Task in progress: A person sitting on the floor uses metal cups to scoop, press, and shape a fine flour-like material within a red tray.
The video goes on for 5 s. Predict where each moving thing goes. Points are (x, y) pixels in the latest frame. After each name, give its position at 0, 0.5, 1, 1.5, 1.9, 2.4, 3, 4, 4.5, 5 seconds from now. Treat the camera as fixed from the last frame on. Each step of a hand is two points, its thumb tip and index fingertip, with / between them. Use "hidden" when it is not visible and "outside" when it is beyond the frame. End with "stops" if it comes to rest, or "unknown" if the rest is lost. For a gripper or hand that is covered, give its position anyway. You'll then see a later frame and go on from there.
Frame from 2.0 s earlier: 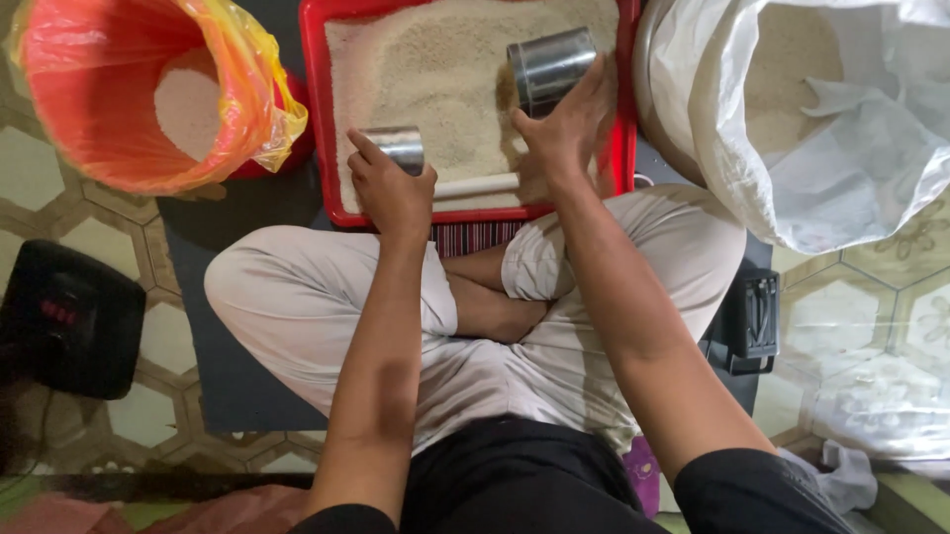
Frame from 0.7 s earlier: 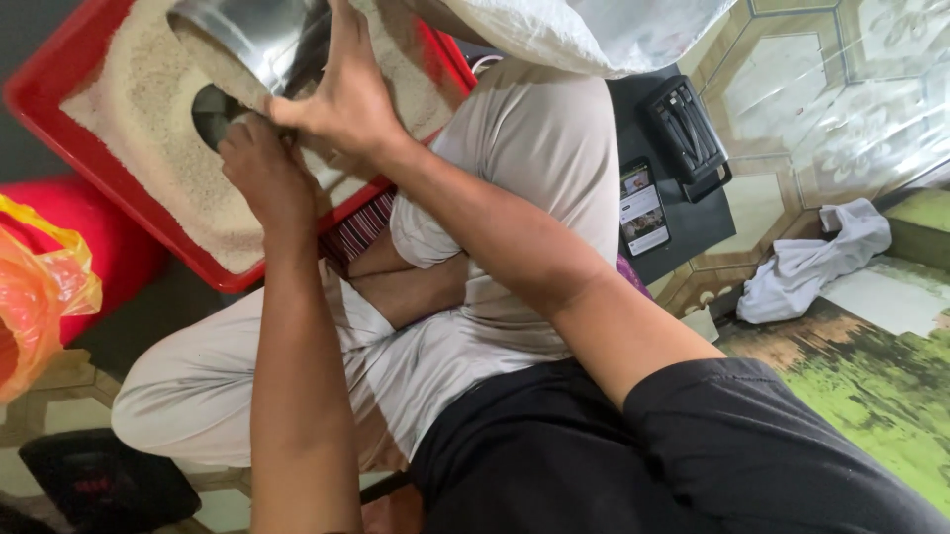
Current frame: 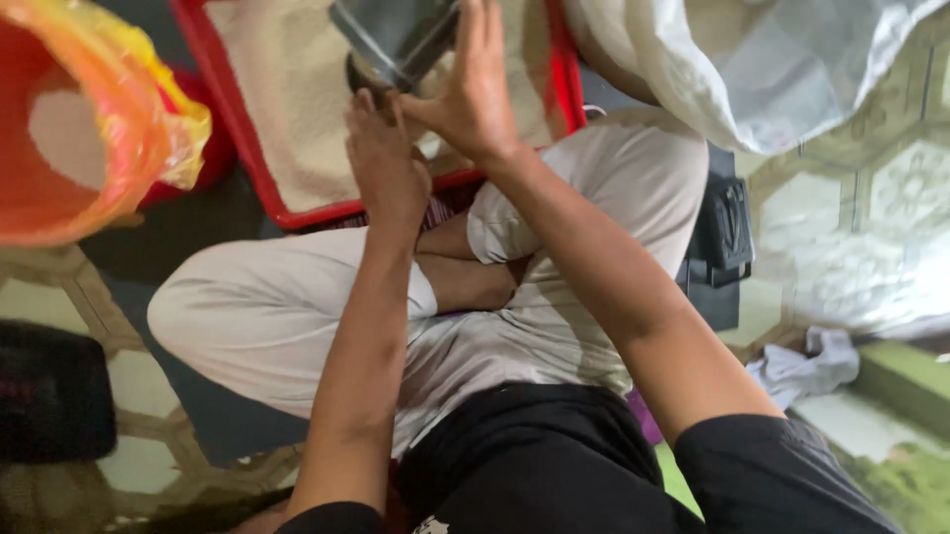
large metal cup: (398, 30) (372, 47) (468, 28) (478, 50) (364, 37) (478, 40) (479, 36) (479, 39) (470, 39) (469, 43)
small metal cup: (371, 80) (375, 96) (378, 95) (378, 95) (378, 95) (378, 95) (378, 95) (376, 100) (263, 62) outside
white leveling rod: (429, 145) (429, 145) (415, 162) (372, 115) (306, 41) (381, 95) (385, 89) (422, 170) stops
left hand: (398, 146)/(389, 88) (409, 159)/(394, 101) (407, 166)/(406, 156) (371, 145)/(366, 112) (328, 81)/(307, 54) (365, 114)/(368, 92) (364, 102)/(371, 80) (414, 126)/(331, 89) (323, 61)/(182, 38) outside
right hand: (397, 93)/outside (396, 100)/outside (480, 81)/outside (465, 111)/(531, 11) (393, 113)/outside (467, 118)/(530, 5) (467, 106)/outside (461, 108)/outside (459, 106)/(524, 7) (456, 105)/(522, 5)

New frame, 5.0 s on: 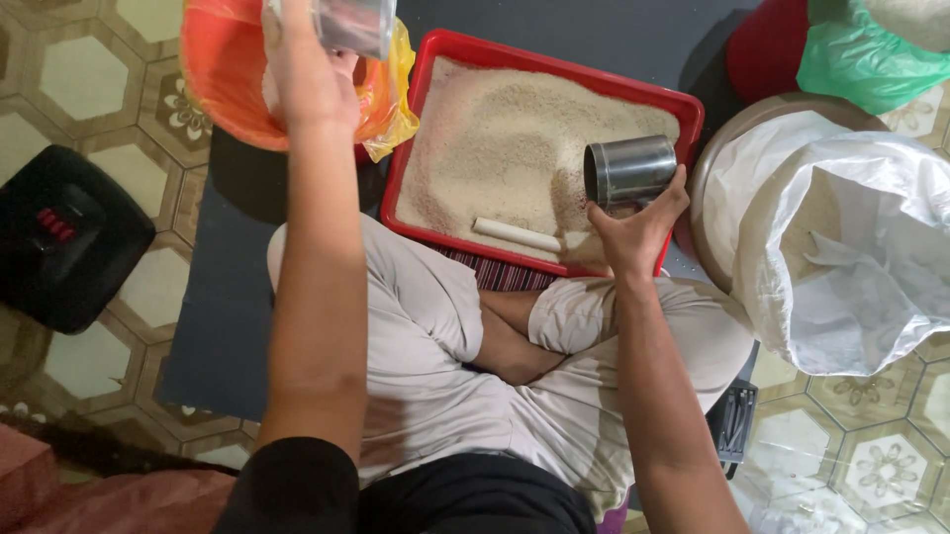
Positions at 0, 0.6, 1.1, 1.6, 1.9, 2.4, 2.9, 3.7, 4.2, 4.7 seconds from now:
large metal cup: (629, 171) (634, 163) (538, 44) (537, 122) (641, 117) (607, 154) (621, 155) (603, 166) (617, 162) (651, 134)
small metal cup: (353, 24) (338, 24) (454, 136) (495, 184) (510, 184) (528, 163) (507, 158) (539, 160) (504, 179) (550, 159)
left hand: outside outside (441, 135)/(408, 98) (492, 169)/(456, 173) (507, 175)/(475, 162) (554, 186)/(504, 139) (540, 181)/(475, 144) (566, 175)/(510, 145) (533, 201)/(515, 183) (555, 191)/(561, 180)
right hand: (593, 205)/(682, 168) (595, 199)/(688, 162) (536, 103)/(578, 3) (552, 174)/(553, 87) (617, 157)/(693, 95) (581, 195)/(657, 137) (584, 187)/(664, 146) (568, 198)/(642, 162) (621, 171)/(633, 178) (617, 164)/(710, 137)

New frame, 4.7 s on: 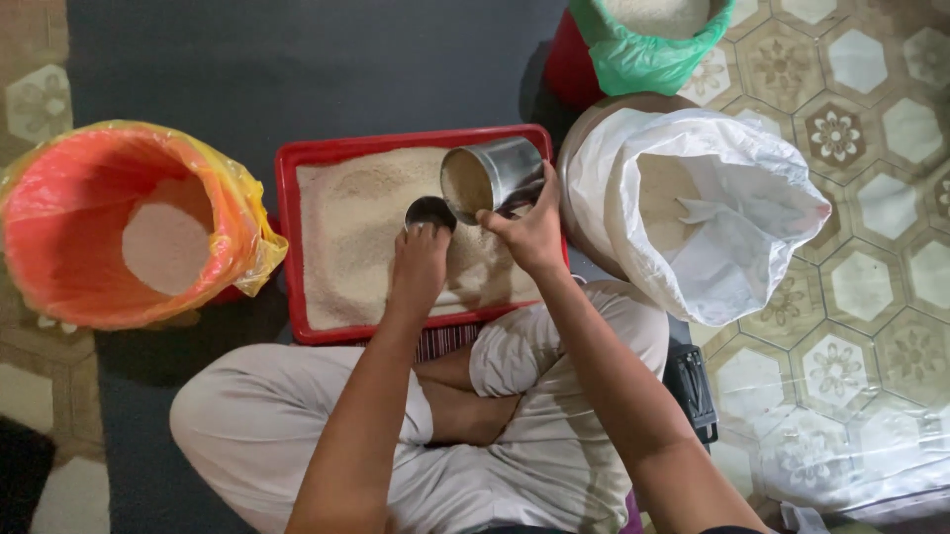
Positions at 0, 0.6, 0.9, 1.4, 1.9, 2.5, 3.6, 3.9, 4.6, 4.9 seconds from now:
large metal cup: (493, 178) (482, 166) (471, 165) (469, 177) (502, 214) stops
white leveling rod: (451, 297) (451, 297) (451, 297) (451, 297) (451, 297) (451, 297) (447, 289) (416, 225) (433, 244) (446, 287)
left hand: (441, 249)/(444, 237) (444, 273)/(448, 232) (447, 273)/(450, 231) (373, 266)/(325, 253) (383, 251)/(343, 249) (397, 240)/(379, 236) (429, 304)/(431, 282) (408, 251)/(397, 227) (406, 259)/(417, 239) (413, 302)/(428, 282)
right hand: (474, 214)/(545, 162) (474, 218)/(529, 137) (472, 220)/(514, 130) (470, 234)/(506, 150) (488, 257)/(530, 189) (481, 251)/(534, 192) stops

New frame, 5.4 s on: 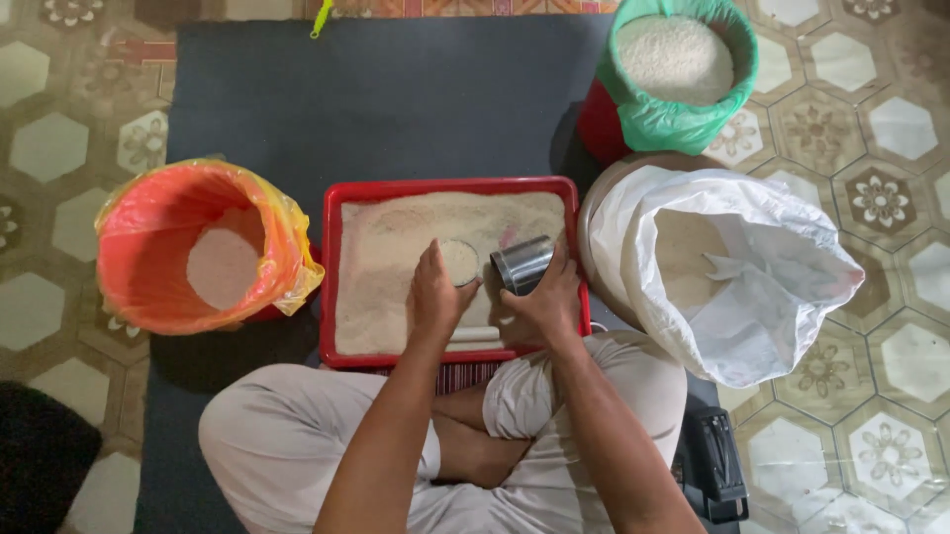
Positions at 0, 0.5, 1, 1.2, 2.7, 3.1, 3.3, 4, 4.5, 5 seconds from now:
large metal cup: (524, 264) (526, 263) (527, 265) (526, 265) (525, 217) (486, 252) (518, 246) (478, 265) (521, 252) (539, 226)
small metal cup: (457, 264) (392, 227) (240, 209) (220, 217) (415, 299) (438, 272) (430, 269) (420, 279) (437, 241) (483, 257)
left hand: (477, 284)/(434, 242) (428, 236)/(354, 207) (200, 208)/(182, 200) (172, 224)/(190, 203) (439, 306)/(387, 289) (458, 284)/(414, 278) (447, 278)/(399, 276) (452, 285)/(397, 276) (452, 251)/(422, 236) (487, 291)/(494, 272)
right hand: (503, 295)/(559, 242) (504, 292)/(557, 240) (507, 291)/(560, 245) (506, 291)/(559, 245) (503, 253)/(554, 200) (476, 280)/(514, 228) (502, 272)/(541, 231) (461, 300)/(510, 251) (536, 267)/(532, 265) (528, 258)/(587, 214)

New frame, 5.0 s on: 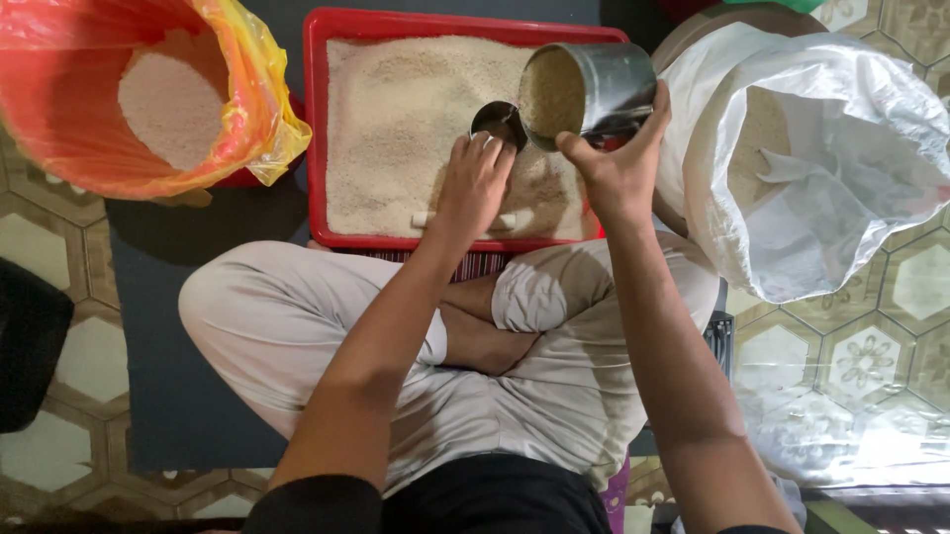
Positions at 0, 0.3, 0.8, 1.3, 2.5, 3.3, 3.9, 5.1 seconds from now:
large metal cup: (586, 93) (560, 82) (539, 80) (573, 145) (540, 72) (567, 161) stops
white leveling rod: (468, 221) (468, 221) (468, 221) (470, 216) (434, 111) (496, 140) (485, 116) (457, 219)
left hand: (497, 172)/(508, 148) (497, 203)/(509, 155) (496, 199)/(510, 158) (463, 212)/(469, 205) (448, 151)/(434, 134) (463, 153)/(474, 133) (452, 136)/(460, 111) (511, 154)/(464, 99)
right hand: (565, 138)/(655, 81) (540, 144)/(624, 56) (530, 143)/(585, 57) (553, 197)/(619, 112) (523, 144)/(591, 55) (542, 199)/(621, 131) (537, 200)/(617, 133) (539, 203)/(608, 139)

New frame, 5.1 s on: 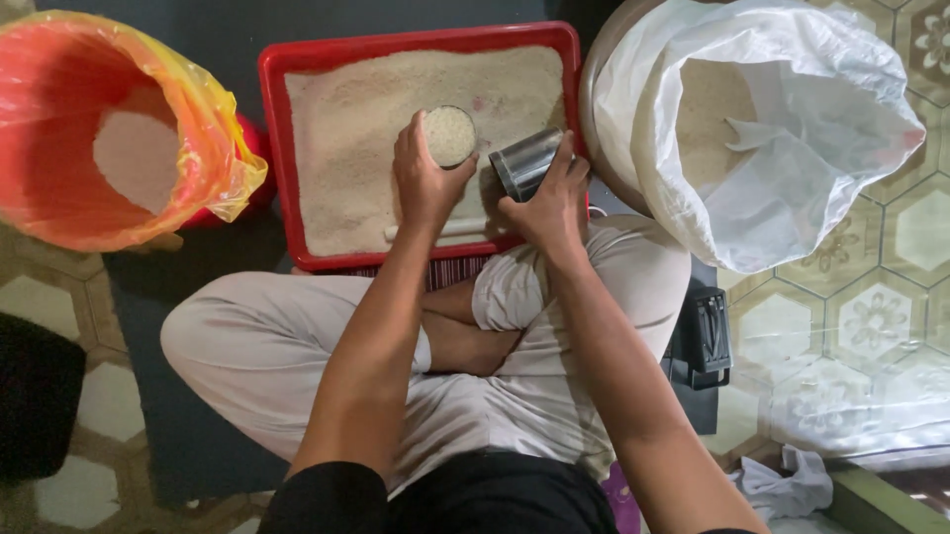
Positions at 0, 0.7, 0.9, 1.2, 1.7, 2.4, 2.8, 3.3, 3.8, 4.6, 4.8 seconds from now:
large metal cup: (530, 163) (521, 163) (520, 164) (523, 165) (521, 166) (502, 129) (408, 74) (447, 121) (519, 120) (467, 132) (502, 105)
small metal cup: (447, 136) (83, 87) (62, 102) (54, 98) (37, 104) (355, 178) (361, 183) (392, 164) (346, 190) (365, 141) (406, 133)
left hand: (476, 159)/(422, 110) (20, 84)/outside outside/(5, 68) outside/(14, 69) outside (347, 161)/(318, 168) (374, 178)/(342, 183) (407, 178)/(357, 160) (382, 203)/(313, 176) (378, 147)/(332, 131) (419, 152)/(413, 133)
right hand: (510, 203)/(569, 133) (503, 198)/(564, 133) (502, 199)/(565, 133) (504, 199)/(565, 133) (502, 199)/(564, 136) (485, 178)/(547, 95) (437, 128)/(424, 19) (448, 160)/(479, 88) (491, 165)/(555, 99) (479, 144)/(485, 152) (512, 125)/(533, 120)

